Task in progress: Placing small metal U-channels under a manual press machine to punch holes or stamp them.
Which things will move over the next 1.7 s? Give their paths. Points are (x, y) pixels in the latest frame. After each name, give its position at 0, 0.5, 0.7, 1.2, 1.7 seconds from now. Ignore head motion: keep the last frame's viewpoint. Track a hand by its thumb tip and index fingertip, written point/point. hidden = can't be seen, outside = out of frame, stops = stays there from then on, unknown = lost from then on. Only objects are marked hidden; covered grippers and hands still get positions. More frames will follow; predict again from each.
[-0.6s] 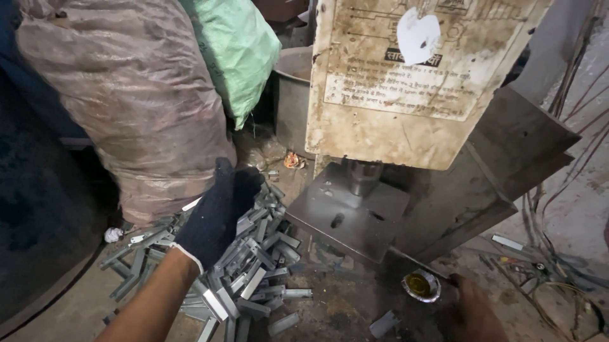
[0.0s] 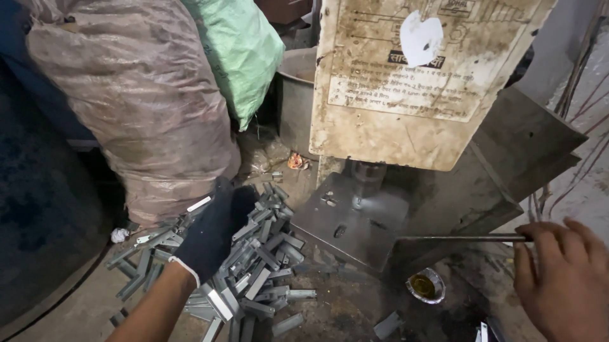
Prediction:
metal press lever rod: (463, 238) (463, 239) (452, 254) (428, 269) (464, 241)
left hand: (219, 184)/(253, 193) (214, 183)/(250, 197) (215, 186)/(250, 199) (211, 189)/(249, 204) (210, 193)/(246, 205)
right hand: (524, 251)/(530, 235) (518, 262)/(531, 240) (496, 285)/(509, 258) (449, 310)/(459, 277) (517, 263)/(533, 243)

